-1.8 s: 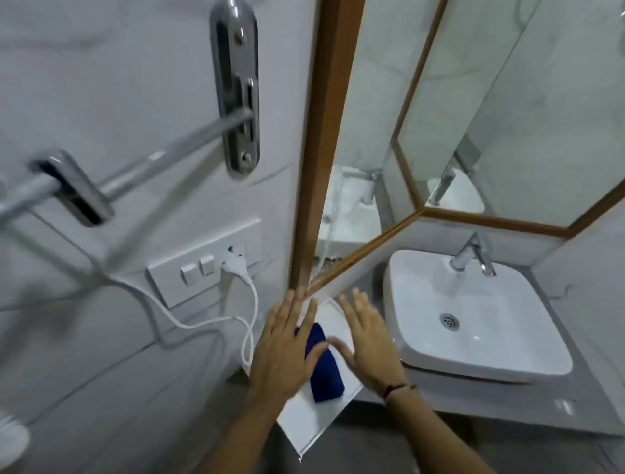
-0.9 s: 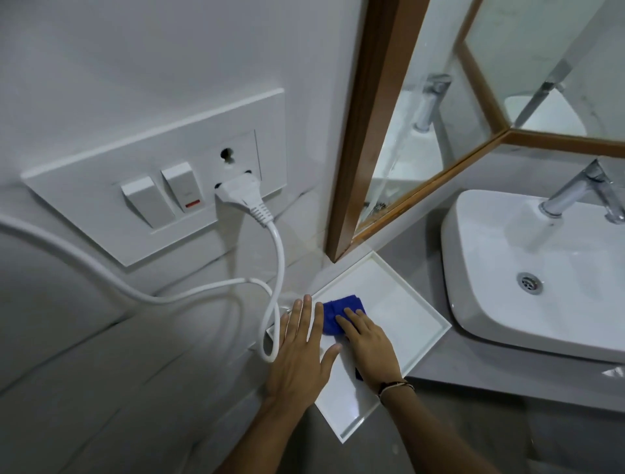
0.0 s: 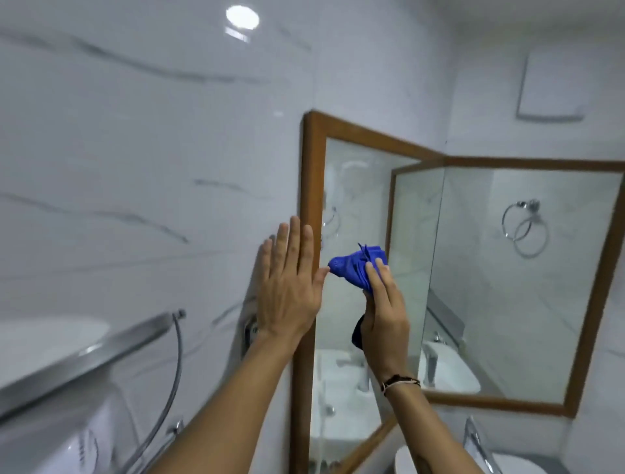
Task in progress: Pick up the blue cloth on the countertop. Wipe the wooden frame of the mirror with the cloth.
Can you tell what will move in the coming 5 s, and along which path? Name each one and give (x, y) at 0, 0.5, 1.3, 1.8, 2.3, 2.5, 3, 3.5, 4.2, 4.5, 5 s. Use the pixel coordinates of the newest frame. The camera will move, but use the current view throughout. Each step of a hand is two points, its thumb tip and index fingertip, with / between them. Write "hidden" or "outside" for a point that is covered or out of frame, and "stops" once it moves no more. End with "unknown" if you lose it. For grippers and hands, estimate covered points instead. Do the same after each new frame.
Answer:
blue cloth: (359, 268) (386, 163) (357, 147) (343, 202) (344, 158) (340, 233) (341, 205) (341, 175) (341, 198) (342, 148) (393, 164)
left hand: (324, 260)/(300, 225) (321, 174)/(304, 129) (310, 160)/(299, 123) (313, 163)/(303, 117) (313, 162)/(303, 118) (312, 162)/(303, 118) (312, 163)/(303, 118) (313, 163)/(303, 121) (312, 166)/(303, 124) stops
right hand: (369, 292)/(373, 266) (390, 178)/(401, 160) (338, 173)/(346, 147) (330, 238)/(337, 209) (326, 201)/(337, 173) (322, 260)/(331, 231) (323, 238)/(334, 209) (326, 218)/(336, 191) (322, 232)/(335, 200) (326, 175)/(337, 150) (387, 169)/(401, 154)

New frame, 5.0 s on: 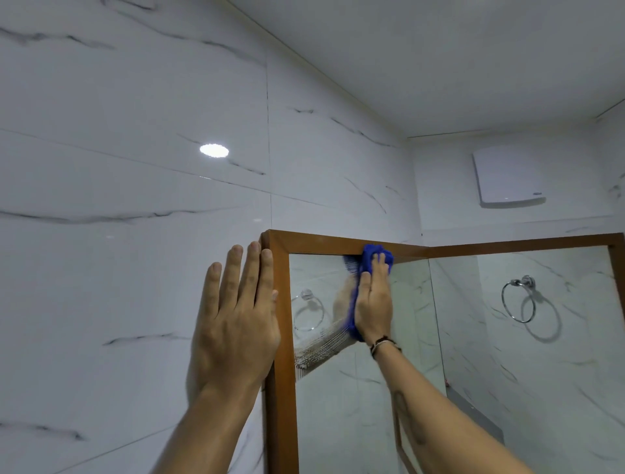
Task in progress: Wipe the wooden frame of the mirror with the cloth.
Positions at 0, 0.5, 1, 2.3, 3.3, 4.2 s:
blue cloth: (370, 269) (373, 268) (323, 265) (314, 445) (315, 370) (321, 435)
left hand: (272, 292)/(256, 247) (274, 292)/(258, 245) (271, 289)/(257, 245) (283, 368)/(261, 325) (284, 384)/(258, 345) (282, 387)/(258, 348)
right hand: (366, 272)/(378, 254) (367, 273)/(377, 257) (313, 288)/(321, 257) outside/(312, 444) (303, 411)/(316, 368) outside/(319, 429)

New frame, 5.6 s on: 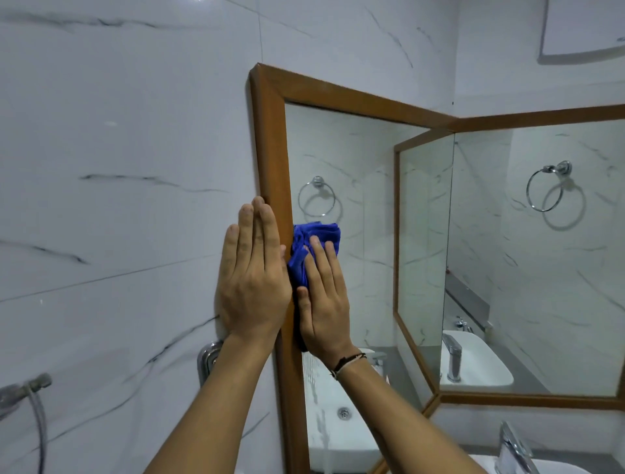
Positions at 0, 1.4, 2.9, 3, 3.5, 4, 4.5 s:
blue cloth: (312, 247) (316, 353) (323, 414) (324, 411) (359, 468) outside (373, 454)
left hand: (273, 241)/(252, 207) (277, 264)/(254, 234) (295, 458)/(276, 429) (297, 460)/(276, 431) (296, 462)/(273, 439) stops
right hand: (301, 278)/(311, 242) (303, 388)/(317, 349) (311, 445)/(322, 411) (312, 443)/(325, 413) (342, 472)/(353, 467) outside (382, 452)/(391, 438)

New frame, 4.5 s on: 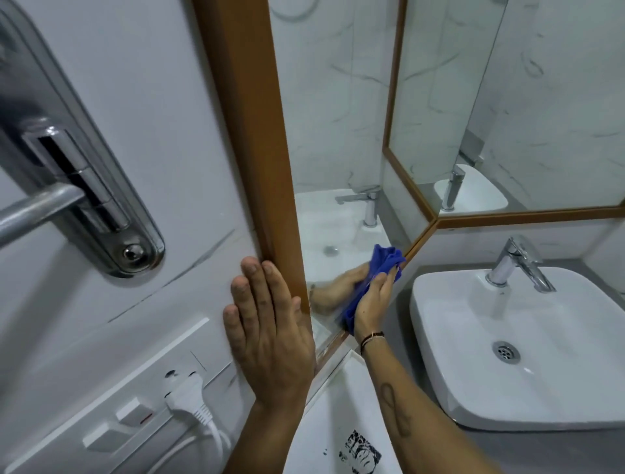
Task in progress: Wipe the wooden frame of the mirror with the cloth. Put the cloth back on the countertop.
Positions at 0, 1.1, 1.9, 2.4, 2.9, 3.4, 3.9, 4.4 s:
blue cloth: (374, 279) (326, 332) (322, 230) (312, 59) (326, 280) (331, 331) (357, 316) (338, 413)
left hand: (292, 295)/(255, 267) (280, 280)/(241, 238) (273, 264)/(241, 206) (271, 261)/(242, 204) (279, 265)/(241, 216) (299, 301)/(260, 258) (307, 328)/(271, 291) (328, 466)/(304, 419)
right hand: (385, 275)/(393, 262) (320, 348)/(340, 325) (307, 272)/(320, 225) (301, 148)/(311, 76) (309, 325)/(320, 282) (320, 365)/(307, 342) (366, 383)/(353, 335) (344, 473)/(334, 419)

